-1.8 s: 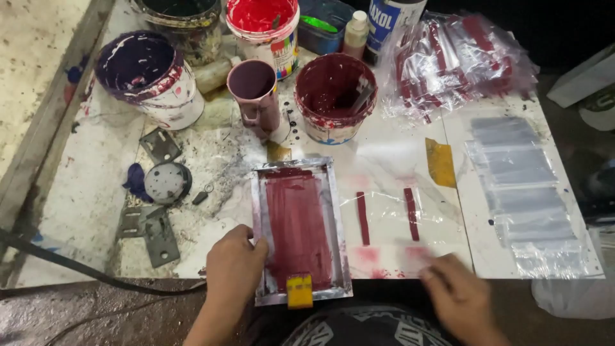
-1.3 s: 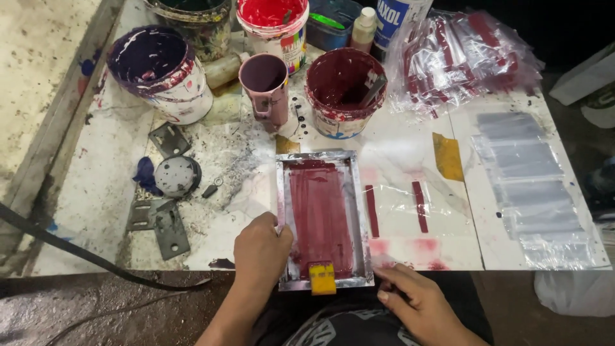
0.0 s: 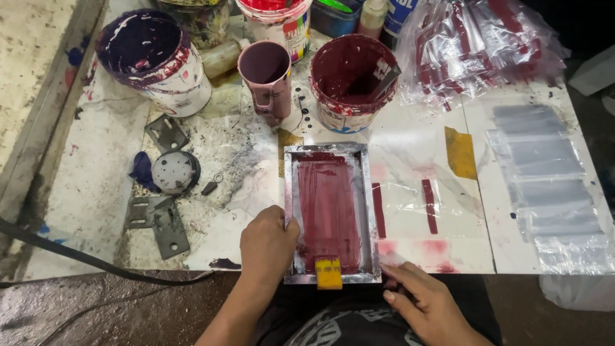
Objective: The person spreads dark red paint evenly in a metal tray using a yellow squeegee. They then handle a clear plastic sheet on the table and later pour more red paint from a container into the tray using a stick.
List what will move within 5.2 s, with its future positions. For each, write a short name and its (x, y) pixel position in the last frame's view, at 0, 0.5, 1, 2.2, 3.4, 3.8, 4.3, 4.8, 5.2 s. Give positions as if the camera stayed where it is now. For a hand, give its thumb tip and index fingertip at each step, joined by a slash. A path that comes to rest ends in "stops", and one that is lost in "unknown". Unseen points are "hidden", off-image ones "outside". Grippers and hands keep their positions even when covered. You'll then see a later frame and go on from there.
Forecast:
yellow squeegee: (329, 274) (329, 274) (329, 274) (329, 274) (328, 270) (327, 256) (335, 258) (335, 210) (334, 157)
left hand: (290, 222)/(282, 234) (291, 220)/(283, 231) (292, 220)/(283, 231) (291, 221)/(282, 233) (300, 241)/(291, 210) (314, 282)/(293, 210) stops
right hand: (387, 294)/(381, 263) (388, 293)/(381, 263) (389, 293)/(382, 264) (387, 292)/(378, 263) (327, 288)/(325, 271) (328, 259)/(331, 257) (333, 258)/(338, 261) (334, 211)/(330, 211) (340, 161)/(340, 157)

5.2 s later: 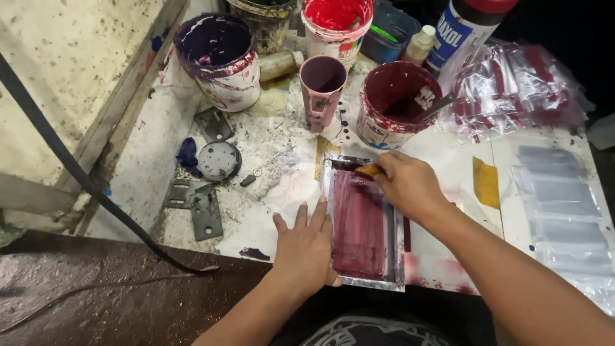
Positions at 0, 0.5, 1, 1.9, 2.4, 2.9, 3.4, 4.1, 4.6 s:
yellow squeegee: (368, 170) (358, 203) (356, 183) (357, 255) (358, 185) (366, 198) (362, 271) (357, 182) (373, 165)
right hand: (378, 174)/(379, 171) (374, 220)/(356, 201) (360, 186)/(361, 187) (368, 267)/(355, 253) (365, 191)/(356, 184) (362, 191)/(361, 191) (364, 270)/(376, 279) (366, 184)/(361, 182) (373, 167)/(371, 150)

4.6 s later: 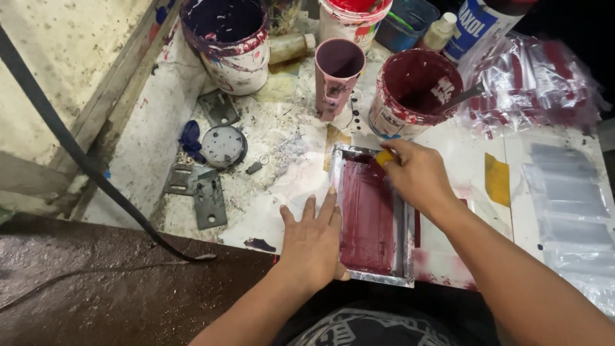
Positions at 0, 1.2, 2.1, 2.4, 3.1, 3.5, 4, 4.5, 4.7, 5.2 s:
yellow squeegee: (384, 159) (368, 163) (363, 265) (376, 211) (358, 260) (361, 269) (366, 256) (365, 267) stops
left hand: (349, 280)/(336, 207) (350, 278)/(336, 210) (348, 278)/(337, 211) (347, 280)/(337, 209) (347, 279)/(336, 210) (348, 279)/(335, 209) (345, 257)/(336, 206) (344, 253)/(335, 208) (344, 238)/(333, 207) (331, 211)/(315, 194)
right hand: (386, 160)/(384, 142) (372, 166)/(374, 166) (375, 275)/(366, 271) (379, 215)/(380, 221) (369, 269)/(366, 264) (365, 277)/(365, 268) (370, 258)/(370, 248) (365, 294)/(372, 265) (413, 295)/(416, 272) (524, 268)/(526, 255)

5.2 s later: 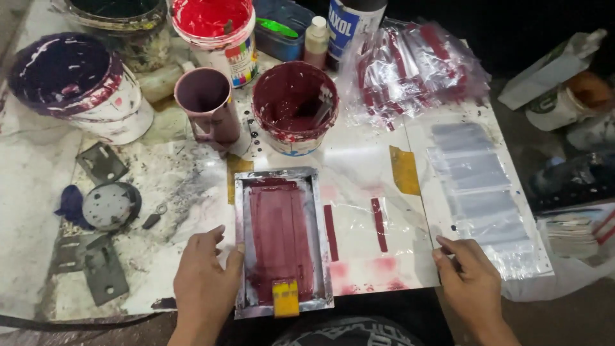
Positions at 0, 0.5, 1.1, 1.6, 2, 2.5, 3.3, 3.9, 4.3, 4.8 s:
metal screen frame with dark red paint: (282, 240) (281, 240) (281, 240) (281, 240) (251, 241) (165, 244) (168, 217) (166, 218) (152, 214) (152, 214)
yellow squeegee: (285, 298) (285, 298) (285, 298) (285, 298) (246, 311) (164, 311) (144, 283) (140, 277) stops
left hand: (237, 247)/(222, 231) (240, 247)/(227, 241) (244, 247)/(233, 250) (240, 249)/(231, 262) (209, 252)/(210, 253) (110, 262)/(103, 273) (97, 225)/(101, 235) (103, 221)/(93, 225) (246, 240)/(235, 241) (253, 238)/(248, 246)
right hand: (439, 254)/(440, 240) (430, 248)/(432, 234) (423, 250)/(424, 237) (422, 249)/(422, 239) (424, 248)/(422, 239) (428, 247)/(426, 237) (428, 247)/(433, 230) (428, 241)/(434, 230) (427, 238)/(432, 223) (422, 233)/(422, 225)

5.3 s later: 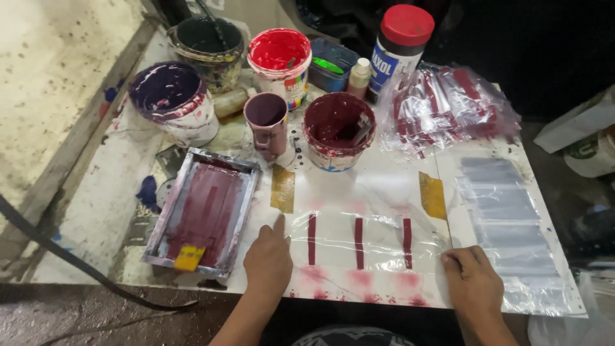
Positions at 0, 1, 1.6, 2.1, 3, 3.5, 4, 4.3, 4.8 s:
clear plastic sheet with red stripes: (359, 243) (467, 158) (462, 91) (457, 99) (451, 104) (455, 105) (452, 108) (449, 110) (450, 102)
left hand: (285, 240)/(281, 216) (377, 149)/(385, 156) (415, 75)/(414, 84) (441, 132)/(442, 130) (416, 148)/(410, 145) (415, 130)/(405, 128) (411, 154)/(398, 153) (405, 155)/(402, 156) (412, 114)/(413, 119)
right hand: (448, 259)/(446, 258) (547, 173)/(545, 172) (537, 78)/(532, 83) (530, 69)/(529, 65) (495, 90)/(493, 85) (495, 101)/(492, 97) (495, 107)/(493, 106) (496, 109)/(494, 107) (490, 101)/(490, 94)

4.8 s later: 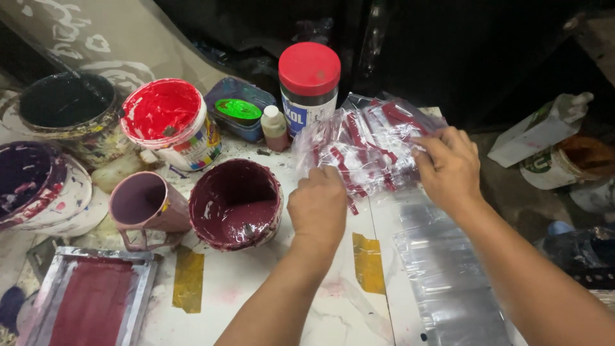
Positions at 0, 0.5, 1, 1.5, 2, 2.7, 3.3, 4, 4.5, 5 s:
blank clear plastic sheet: hidden hidden (447, 283) (447, 283) (444, 289) (463, 315) (462, 330) (310, 338) (288, 339) (285, 334)
left hand: (325, 178)/(326, 185) (315, 171)/(317, 174) (321, 257)/(314, 245) (401, 320)/(398, 296) (444, 311)/(434, 307) (469, 322)/(442, 300) (465, 303)/(448, 291) outside/(188, 342) outside/(190, 337) outside/(189, 327)
right hand: (415, 151)/(414, 143) (415, 148)/(411, 137) (456, 192)/(453, 172) (466, 329)/(494, 306) (475, 335)/(475, 327) (518, 337)/(516, 318) outside outside/(417, 322) (371, 331)/(381, 296) (370, 320)/(379, 288)

